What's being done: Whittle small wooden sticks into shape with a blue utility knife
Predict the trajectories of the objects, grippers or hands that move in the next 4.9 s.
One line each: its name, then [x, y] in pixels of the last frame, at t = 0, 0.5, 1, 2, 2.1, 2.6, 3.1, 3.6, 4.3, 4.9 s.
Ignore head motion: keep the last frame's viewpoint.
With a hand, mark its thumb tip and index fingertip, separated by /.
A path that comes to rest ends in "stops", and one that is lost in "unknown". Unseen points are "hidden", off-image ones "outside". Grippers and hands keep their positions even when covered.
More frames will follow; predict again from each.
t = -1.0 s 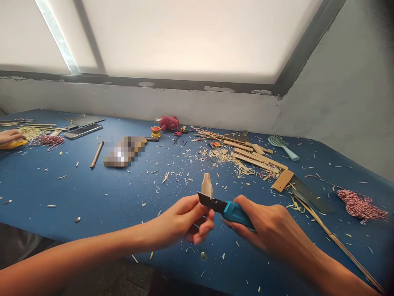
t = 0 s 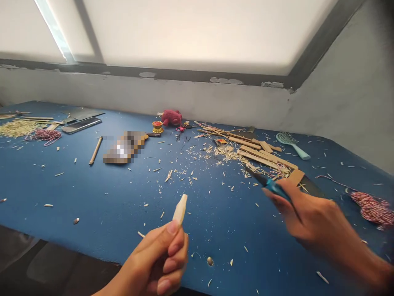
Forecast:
blue utility knife: [272, 186] [233, 237] [301, 188] [225, 181] [225, 183] [251, 161] [238, 177] [245, 176] [257, 177] [260, 165]
small tapered wooden stick: [179, 215] [207, 220] [185, 241] [212, 168] [213, 170] [214, 172] [221, 219] [221, 219] [221, 225] [212, 169]
left hand: [178, 223]/[170, 255] [203, 233]/[200, 267] [189, 253]/outside [211, 176]/[209, 185] [212, 180]/[208, 187] [212, 179]/[212, 194] [194, 168]/[192, 174] [158, 147]/[151, 135] [224, 230]/[223, 215] [214, 168]/[218, 176]
right hand: [277, 199]/[276, 197] [233, 253]/[245, 249] [286, 195]/[287, 193] [225, 191]/[233, 188] [224, 192]/[232, 188] [250, 169]/[251, 174] [222, 192]/[225, 190] [226, 189]/[229, 189] [235, 182]/[240, 187] [254, 174]/[253, 177]

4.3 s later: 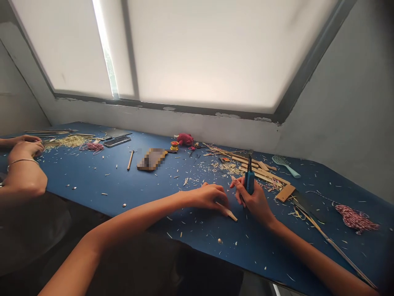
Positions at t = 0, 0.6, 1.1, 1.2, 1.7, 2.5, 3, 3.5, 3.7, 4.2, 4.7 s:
blue utility knife: [249, 177] [252, 171] [236, 181] [236, 181] [250, 168] [232, 182] [255, 174] [230, 182] [231, 179] [261, 166] [243, 177]
small tapered wooden stick: [228, 211] [220, 173] [226, 174] [227, 174] [233, 178] [223, 178] [226, 170] [223, 172] [223, 173] [218, 169] [210, 171]
left hand: [230, 215]/[229, 208] [222, 172]/[224, 180] [226, 175]/[225, 186] [226, 176]/[224, 186] [230, 182]/[227, 190] [224, 180]/[223, 189] [223, 175]/[223, 185] [221, 177]/[219, 187] [221, 175]/[220, 186] [215, 170]/[217, 176] [211, 164]/[213, 167]
right hand: [236, 180]/[239, 185] [248, 176]/[249, 180] [236, 187]/[239, 188] [236, 187]/[239, 188] [251, 172]/[253, 174] [231, 188]/[237, 189] [252, 175]/[256, 180] [230, 188]/[234, 191] [229, 186]/[233, 187] [261, 170]/[259, 172] [242, 182]/[244, 183]

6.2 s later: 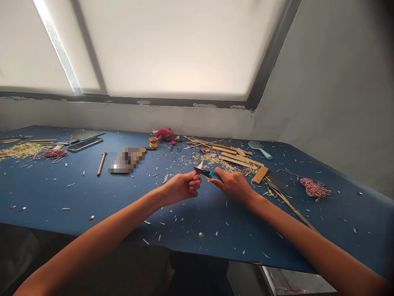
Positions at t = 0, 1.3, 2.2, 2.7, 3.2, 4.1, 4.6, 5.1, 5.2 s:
blue utility knife: [211, 174] [210, 165] [217, 165] [213, 169] [268, 136] [216, 168] [245, 148] [215, 172] [215, 172]
small tapered wooden stick: [198, 169] [200, 159] [202, 165] [201, 162] [188, 168] [204, 165] [191, 166] [203, 164] [203, 165]
left hand: [198, 174]/[195, 183] [199, 165]/[199, 169] [204, 163]/[206, 172] [202, 167]/[201, 174] [189, 175]/[189, 181] [205, 174]/[203, 174] [193, 170]/[194, 175] [204, 173]/[202, 176] [204, 175]/[201, 177]
right hand: [214, 176]/[219, 175] [209, 172]/[214, 168] [216, 170]/[220, 169] [210, 177]/[216, 174] [270, 142]/[267, 150] [213, 175]/[219, 173] [245, 151]/[246, 155] [214, 178]/[219, 176] [213, 179]/[218, 176]

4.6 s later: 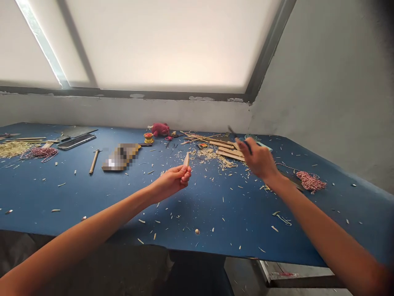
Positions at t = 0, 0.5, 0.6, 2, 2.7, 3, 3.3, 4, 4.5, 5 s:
blue utility knife: [242, 141] [212, 167] [212, 167] [246, 140] [202, 170] [222, 157] [213, 157] [219, 152] [200, 168] [210, 161]
small tapered wooden stick: [186, 162] [199, 159] [199, 160] [198, 166] [193, 162] [200, 167] [193, 162] stops
left hand: [188, 166]/[190, 170] [200, 169]/[197, 172] [199, 171]/[196, 172] [202, 174]/[204, 183] [195, 171]/[198, 179] [197, 173]/[197, 184] [193, 168]/[192, 178] [192, 168]/[191, 174] [190, 171]/[185, 174] [192, 170]/[185, 175]
right hand: [242, 145]/[243, 149] [210, 174]/[215, 171] [209, 174]/[214, 171] [245, 143]/[245, 149] [201, 178]/[208, 176] [218, 161]/[226, 163] [214, 163]/[218, 164] [220, 159]/[222, 160] [202, 172]/[208, 171] [210, 167]/[213, 169]

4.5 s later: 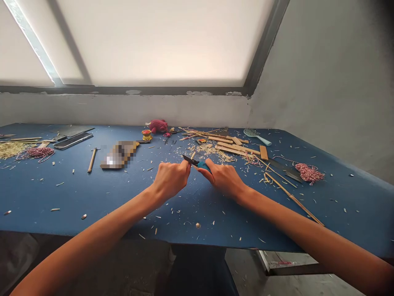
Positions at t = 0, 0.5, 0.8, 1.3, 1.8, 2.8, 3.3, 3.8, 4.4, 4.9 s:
blue utility knife: [199, 164] [210, 156] [204, 162] [218, 152] [211, 159] [203, 162] [226, 142] [233, 143] [206, 164] [207, 163]
small tapered wooden stick: [191, 159] [192, 158] [193, 158] [192, 160] [183, 163] [191, 159] [185, 156] [215, 168] [193, 156] [196, 158]
left hand: [190, 167]/[185, 171] [191, 166]/[185, 171] [191, 169]/[186, 175] [189, 159]/[192, 162] [186, 160]/[191, 165] [191, 164]/[190, 170] [186, 158]/[189, 165] [209, 168]/[210, 178] [196, 161]/[200, 166] [197, 164]/[199, 169]
right hand: [202, 167]/[208, 167] [209, 162]/[213, 164] [207, 164]/[211, 165] [218, 155]/[219, 157] [211, 163]/[214, 166] [206, 164]/[211, 161] [225, 146]/[227, 148] [229, 147]/[232, 147] [207, 170]/[213, 169] [208, 168]/[212, 163]

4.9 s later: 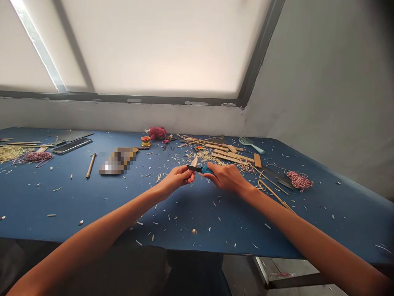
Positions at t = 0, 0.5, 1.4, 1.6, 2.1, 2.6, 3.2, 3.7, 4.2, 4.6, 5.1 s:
blue utility knife: [203, 169] [222, 152] [220, 150] [248, 143] [209, 160] [197, 171] [197, 173] [223, 151] [196, 167] [229, 151] [196, 169]
small tapered wooden stick: [193, 164] [185, 165] [191, 179] [176, 175] [187, 161] [188, 164] [188, 166] [186, 160] [187, 164] [190, 157] [186, 162]
left hand: [194, 170]/[196, 176] [186, 168]/[190, 170] [189, 189]/[190, 197] [180, 184]/[184, 188] [197, 165]/[197, 167] [189, 169]/[190, 177] [188, 171]/[189, 180] [191, 165]/[192, 173] [189, 165]/[191, 173] [189, 163]/[191, 172] [191, 168]/[192, 171]
right hand: [204, 175]/[208, 170] [222, 158]/[226, 155] [223, 156]/[229, 155] [245, 145]/[250, 147] [212, 166]/[206, 152] [198, 175]/[191, 164] [197, 176]/[187, 167] [224, 158]/[218, 148] [202, 174]/[192, 164] [227, 156]/[222, 147] [202, 179]/[191, 168]

